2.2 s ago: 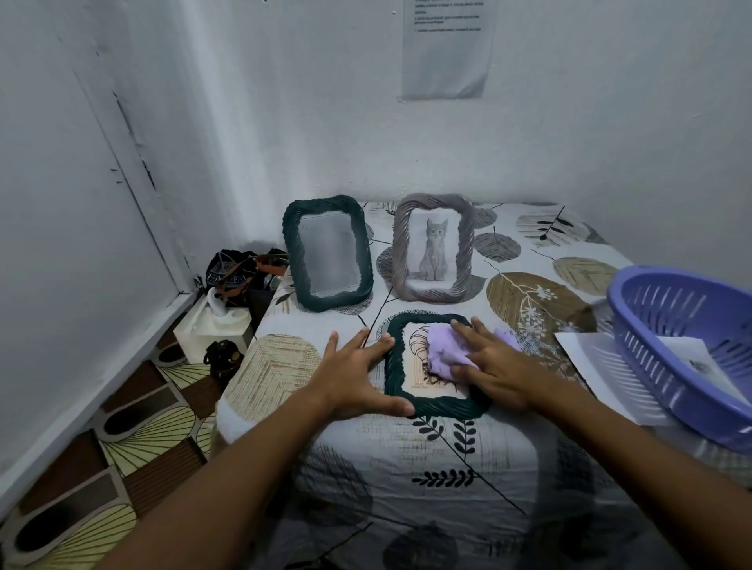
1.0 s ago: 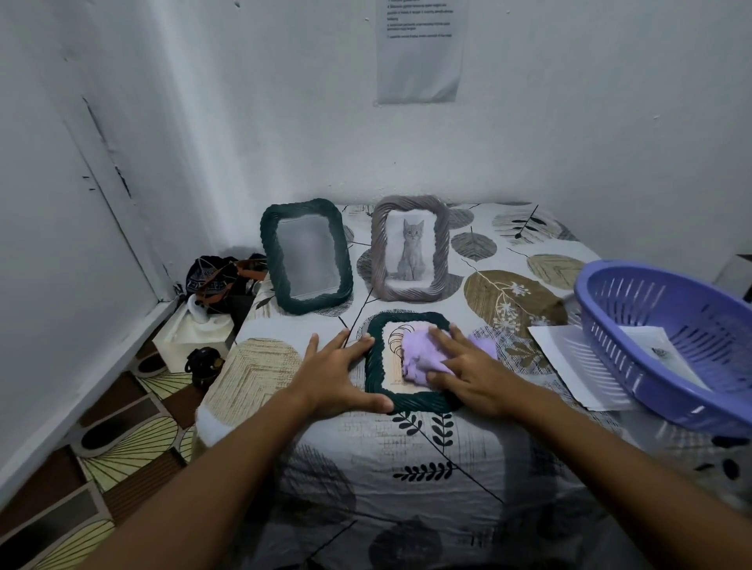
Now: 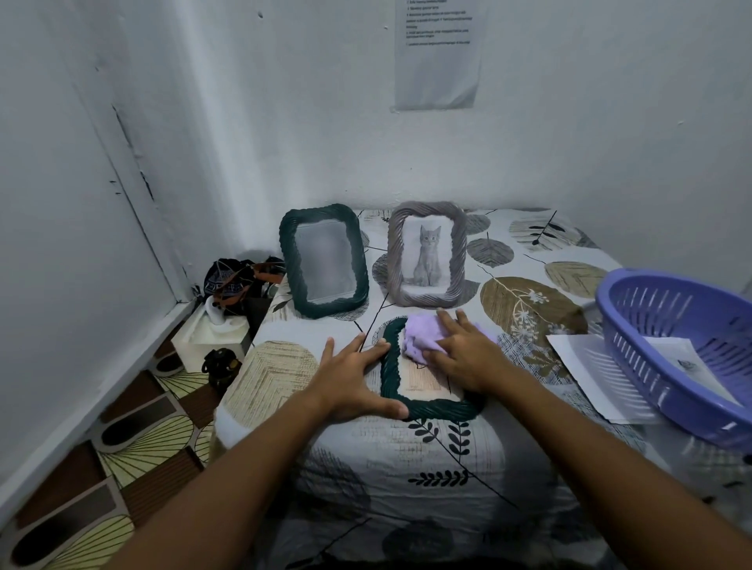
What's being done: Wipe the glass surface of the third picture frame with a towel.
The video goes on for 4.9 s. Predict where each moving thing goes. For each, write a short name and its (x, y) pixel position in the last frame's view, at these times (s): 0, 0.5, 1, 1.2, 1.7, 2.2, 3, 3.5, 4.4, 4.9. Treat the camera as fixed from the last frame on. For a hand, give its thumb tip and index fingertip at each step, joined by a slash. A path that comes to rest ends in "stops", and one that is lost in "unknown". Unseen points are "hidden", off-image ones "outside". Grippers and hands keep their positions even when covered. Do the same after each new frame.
lilac towel: (427, 335) (419, 351) (426, 359) (431, 361) (426, 337) (427, 334) (434, 347) (433, 350) (429, 337) (436, 372)
right hand: (425, 350)/(420, 340) (419, 364)/(406, 353) (427, 374)/(413, 355) (427, 380)/(414, 359) (422, 349)/(415, 332) (417, 342)/(415, 333) (428, 354)/(438, 348) (432, 356)/(443, 340) (419, 338)/(448, 319) (429, 370)/(464, 360)

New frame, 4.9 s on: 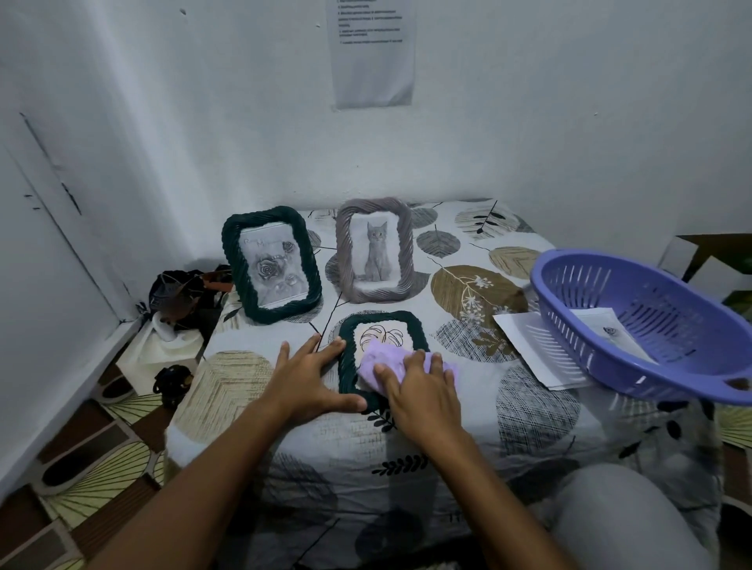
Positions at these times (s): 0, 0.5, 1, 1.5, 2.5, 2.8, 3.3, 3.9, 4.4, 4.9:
lilac towel: (390, 363) (387, 358) (388, 357) (378, 327) (384, 344) (383, 339) (380, 340) (381, 341) (381, 346) (386, 339)
right hand: (382, 362)/(417, 348) (382, 357)/(417, 346) (379, 363)/(408, 342) (370, 335)/(383, 313) (351, 362)/(372, 320) (355, 351)/(361, 316) (350, 347)/(360, 316) (355, 352)/(354, 322) (363, 354)/(353, 330) (364, 349)/(360, 321)

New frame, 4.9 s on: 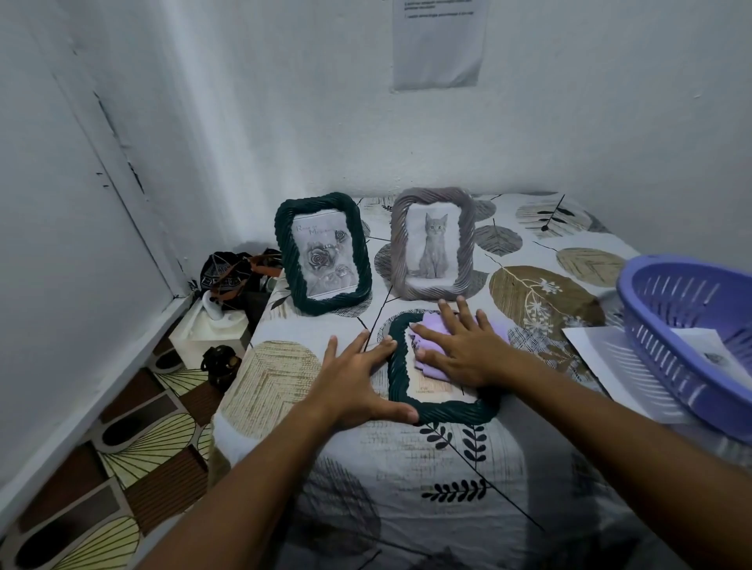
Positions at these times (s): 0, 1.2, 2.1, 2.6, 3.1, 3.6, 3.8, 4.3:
lilac towel: (441, 343) (460, 348) (443, 341) (444, 338) (446, 353) (453, 356) (452, 355) (458, 360)
right hand: (417, 353)/(412, 321) (465, 379)/(467, 317) (441, 340)/(426, 309) (421, 341)/(434, 314) (481, 376)/(465, 351) (478, 396)/(468, 362) (454, 403)/(464, 366) (443, 395)/(471, 379)

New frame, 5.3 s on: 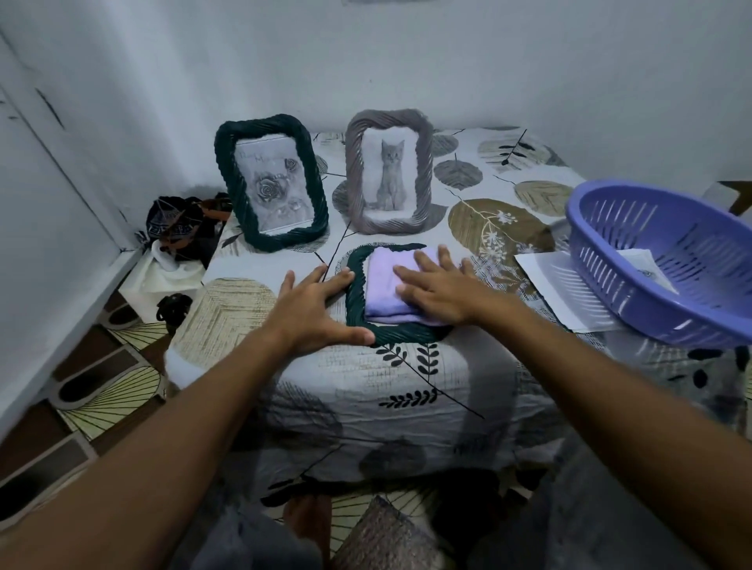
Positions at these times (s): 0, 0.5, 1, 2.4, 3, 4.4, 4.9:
lilac towel: (395, 286) (391, 267) (407, 282) (398, 279) (397, 279) (389, 257) (392, 254)
right hand: (401, 282)/(397, 260) (391, 271)/(385, 244) (421, 304)/(411, 253) (422, 314)/(385, 228) (421, 313)/(364, 230) (355, 294)/(374, 258) (353, 280)/(378, 255)

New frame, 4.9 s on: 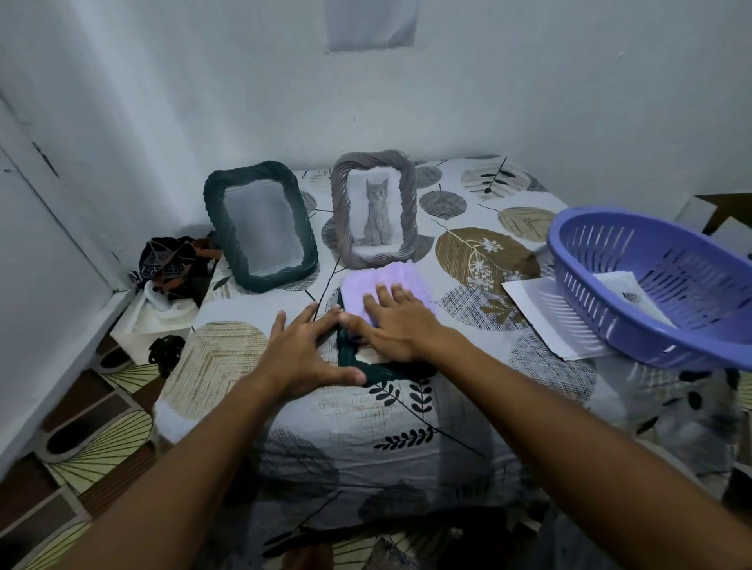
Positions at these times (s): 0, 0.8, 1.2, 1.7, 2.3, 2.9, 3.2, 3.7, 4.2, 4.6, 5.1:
lilac towel: (381, 290) (382, 303) (381, 311) (391, 305) (392, 307) (404, 274) (352, 284) (253, 342) (247, 344) stops
green picture frame with leaf drawing: (384, 335) (384, 335) (384, 335) (384, 335) (384, 335) (384, 335) (384, 335) (384, 335) (384, 335) (385, 328) (428, 266)
left hand: (369, 377)/(346, 305) (367, 380)/(347, 300) (366, 380)/(342, 300) (366, 381)/(344, 302) (368, 381)/(345, 302) (368, 331)/(345, 297) (304, 263)/(323, 277) (231, 332)/(221, 323) (304, 300)/(295, 286) (350, 319)/(339, 302) (374, 241)/(389, 256)
right hand: (343, 319)/(367, 291) (344, 338)/(363, 307) (376, 333)/(370, 312) (358, 322)/(377, 291) (375, 344)/(381, 305) (415, 251)/(407, 271) (374, 234)/(341, 247) (282, 330)/(297, 323) (419, 274)/(415, 281) (429, 314)/(423, 313) (469, 274)/(467, 251)

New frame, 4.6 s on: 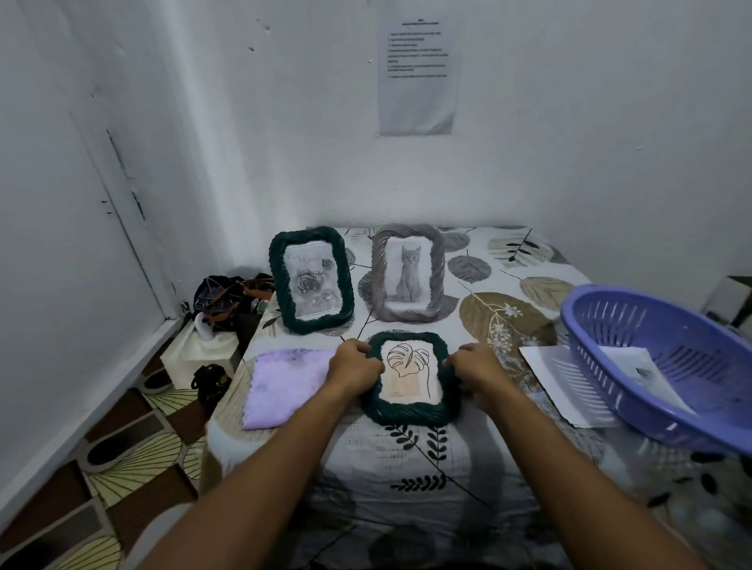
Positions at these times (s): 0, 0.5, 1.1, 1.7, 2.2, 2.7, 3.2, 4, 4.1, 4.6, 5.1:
green picture frame with leaf drawing: (409, 377) (452, 327) (519, 267) (513, 268) (510, 270) (520, 270) stops
white paper sheet: (568, 385) (568, 385) (568, 385) (568, 385) (568, 385) (568, 385) (568, 385) (574, 384) (574, 381) (514, 346) (514, 336)
purple plastic basket: (664, 365) (664, 365) (664, 365) (664, 365) (664, 365) (678, 370) (689, 364) (696, 364) stops
left hand: (378, 367)/(369, 350) (405, 301)/(417, 315) (479, 219)/(497, 247) (484, 229)/(498, 250) (479, 229)/(485, 252) (509, 323)/(512, 328) (546, 358)/(557, 366) (571, 377)/(554, 365) (573, 385)/(555, 364) (489, 352)/(483, 330) (483, 312)/(478, 312)
right hand: (449, 369)/(443, 368) (486, 337)/(485, 317) (543, 256)/(543, 251) (537, 265)/(536, 260) (534, 269)/(533, 260) (570, 301)/(572, 292) (573, 358)/(587, 358) (575, 355)/(587, 359) (577, 353)/(589, 359) (577, 318)/(585, 306) (519, 321)/(515, 322)

